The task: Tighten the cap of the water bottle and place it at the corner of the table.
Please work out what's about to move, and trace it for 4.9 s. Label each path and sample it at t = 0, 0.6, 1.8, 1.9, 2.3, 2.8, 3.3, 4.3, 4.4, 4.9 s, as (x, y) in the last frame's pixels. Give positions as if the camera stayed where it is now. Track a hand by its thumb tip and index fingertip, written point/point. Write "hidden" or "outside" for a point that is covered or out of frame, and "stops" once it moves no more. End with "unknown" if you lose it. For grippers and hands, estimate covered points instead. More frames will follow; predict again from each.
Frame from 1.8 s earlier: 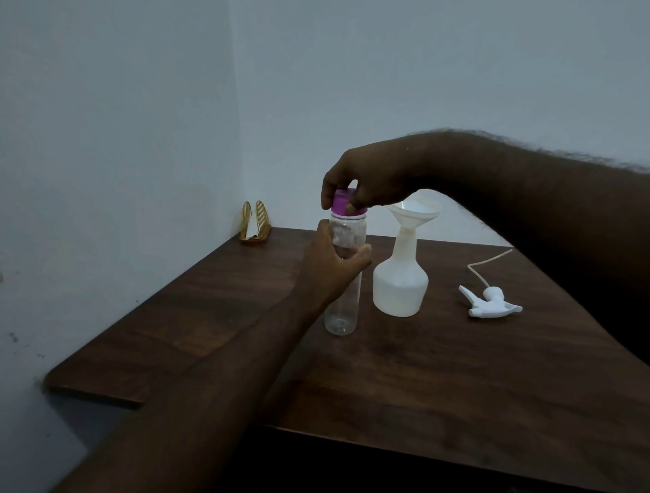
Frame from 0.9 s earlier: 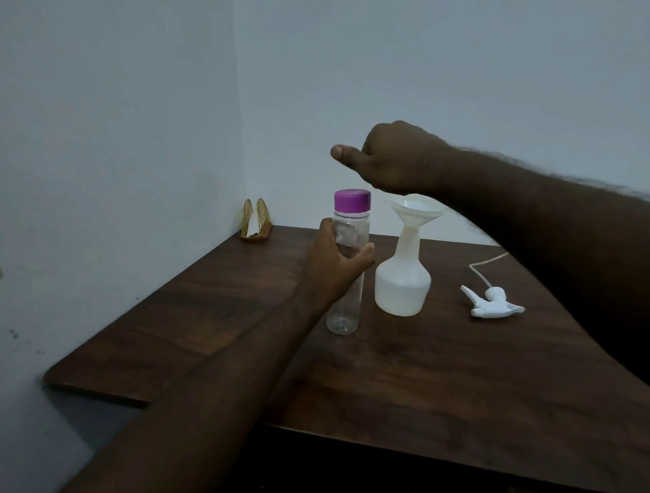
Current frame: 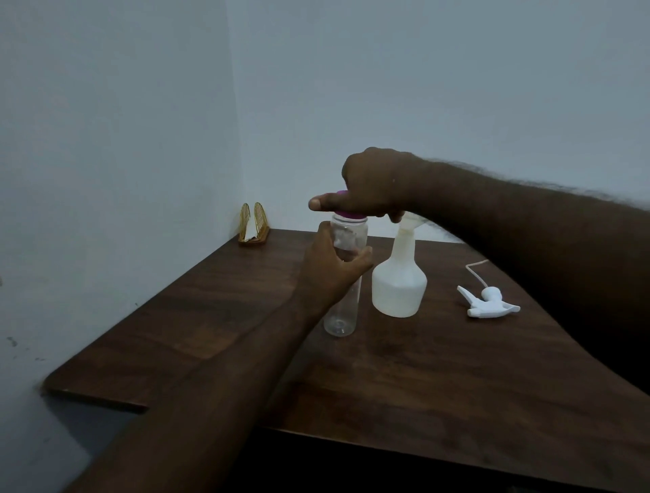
right hand: (309, 199)/(368, 205) (341, 217)/(326, 212) (318, 205)/(354, 206) (323, 207)/(342, 208) (342, 213)/(321, 202) (350, 211)/(323, 205) (349, 207)/(322, 205) (341, 209)/(322, 206) (342, 209)/(322, 207) (297, 173)/(359, 196)

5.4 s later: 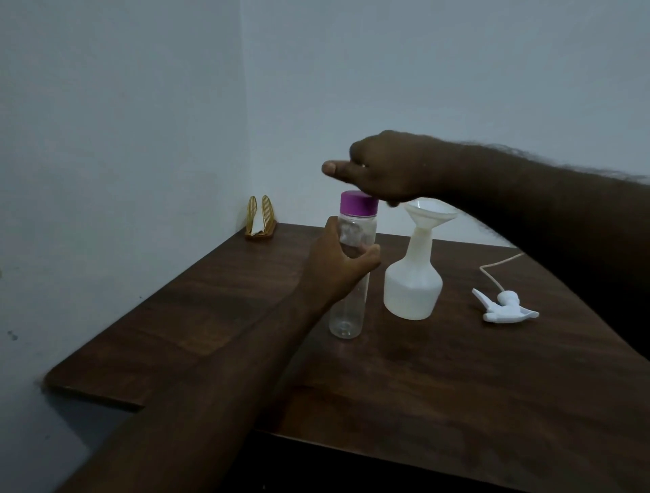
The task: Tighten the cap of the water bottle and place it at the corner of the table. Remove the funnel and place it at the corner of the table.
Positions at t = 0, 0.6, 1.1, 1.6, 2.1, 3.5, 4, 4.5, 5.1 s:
clear plastic water bottle: (352, 274) (353, 275) (346, 264) (317, 225) (321, 199) stops
purple bottle cap: (359, 203) (356, 202) (354, 201) (321, 176) (323, 163) stops
left hand: (378, 243)/(356, 219) (379, 243)/(359, 222) (364, 291)/(342, 251) (316, 273)/(303, 258) (312, 245)/(305, 235) (305, 238)/(303, 230) (326, 268)/(330, 251) (376, 238)/(366, 223) (399, 200)/(402, 210)
right hand: (322, 161)/(359, 183) (329, 186)/(351, 198) (323, 232)/(360, 215) (302, 241)/(326, 231) (309, 221)/(327, 220) (308, 238)/(331, 228) (320, 266)/(323, 260) (387, 222)/(386, 227) (447, 200)/(456, 194)

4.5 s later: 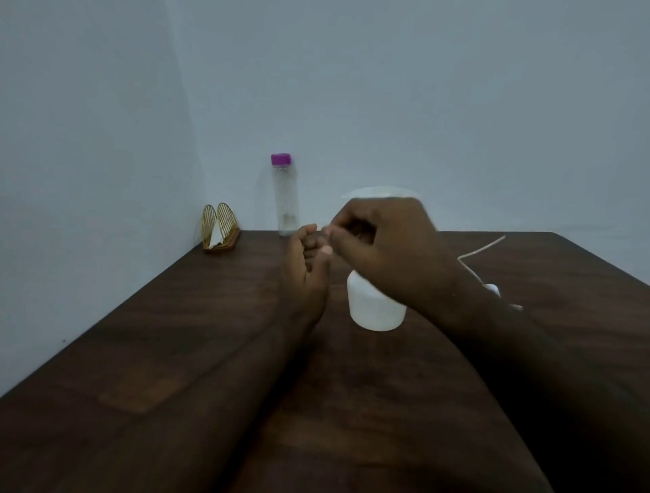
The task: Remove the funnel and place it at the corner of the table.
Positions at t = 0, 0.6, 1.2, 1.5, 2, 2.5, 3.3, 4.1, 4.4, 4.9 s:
white plastic funnel: (379, 193) (385, 205) (380, 205) (387, 202) (390, 198) (391, 196) (396, 189) (417, 174) (403, 196) (407, 179)
left hand: (326, 245)/(319, 227) (350, 197)/(355, 209) (367, 224)/(364, 242) (402, 271)/(376, 252) (407, 290)/(381, 262) (408, 297)/(376, 261) stops
right hand: (328, 228)/(329, 233) (402, 192)/(412, 184) (403, 200)/(400, 220) (424, 185)/(414, 206) (419, 184)/(410, 206) (422, 184)/(406, 201) (430, 188)/(414, 193) (448, 174)/(435, 183) (435, 194)/(420, 199) (436, 183)/(419, 187)

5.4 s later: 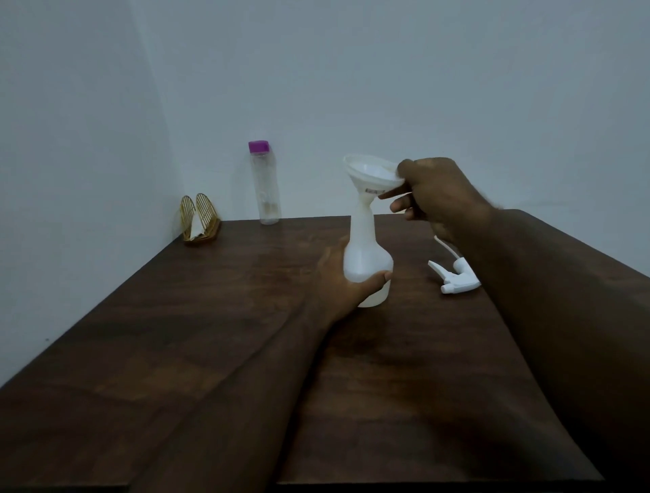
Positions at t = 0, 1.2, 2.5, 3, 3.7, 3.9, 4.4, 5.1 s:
white plastic funnel: (372, 176) (370, 183) (357, 192) (301, 205) (292, 218) (291, 218) (294, 216) (298, 216)
left hand: (390, 271)/(357, 237) (390, 274)/(357, 239) (300, 254)/(302, 268) (295, 242)/(295, 255) (300, 231)/(290, 219) (299, 230)/(289, 222) (299, 222)/(291, 221) (315, 241)/(312, 249)
right hand: (401, 174)/(390, 184) (402, 182)/(391, 193) (381, 197)/(387, 208) (324, 211)/(331, 211) (313, 223)/(314, 227) (312, 225)/(307, 224) (320, 226)/(314, 221) (421, 250)/(427, 252)

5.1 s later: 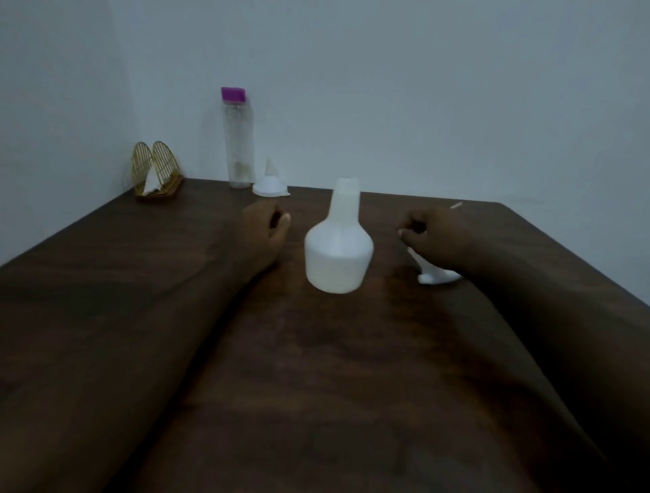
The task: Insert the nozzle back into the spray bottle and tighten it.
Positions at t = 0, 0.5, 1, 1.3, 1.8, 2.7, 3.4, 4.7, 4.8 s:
white spray nozzle with tube: (436, 273) (427, 266) (468, 201) (506, 211) (504, 208) (536, 199) (535, 180) (368, 122) (355, 136)
left hand: (288, 212)/(284, 220) (299, 227)/(296, 237) (295, 220)/(297, 211) (289, 196)/(269, 167) (321, 144)/(326, 153) (367, 132)/(374, 143) (361, 173)/(359, 169) (354, 210)/(332, 191) (354, 210)/(334, 193)
right hand: (403, 234)/(408, 237) (412, 252)/(413, 257) (476, 163)/(451, 154) (512, 174)/(490, 153) (577, 160)/(481, 157) (518, 185)/(516, 180) (484, 179)/(487, 166) (348, 145)/(350, 156) (340, 160)/(342, 165)

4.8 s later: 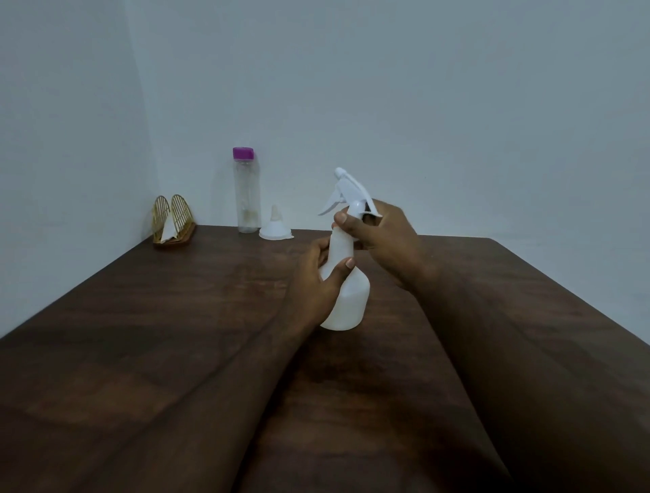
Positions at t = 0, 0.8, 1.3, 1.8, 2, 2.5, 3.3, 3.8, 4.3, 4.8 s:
white spray nozzle with tube: (351, 194) (333, 203) (347, 205) (347, 206) (350, 206) (345, 207) (331, 206) stops
left hand: (353, 254)/(335, 240) (354, 269)/(333, 247) (357, 272)/(330, 243) (358, 274)/(318, 242) (353, 265)/(311, 223) (359, 252)/(328, 207) (350, 246)/(320, 210) (349, 249)/(313, 212) stops
right hand: (339, 214)/(341, 217) (329, 221)/(322, 226) (321, 223)/(338, 223) (334, 228)/(335, 228) (326, 231)/(343, 227) (329, 233)/(329, 233) (322, 240)/(330, 228) (325, 234)/(330, 223) (325, 233)/(326, 226) (321, 233)/(327, 231)

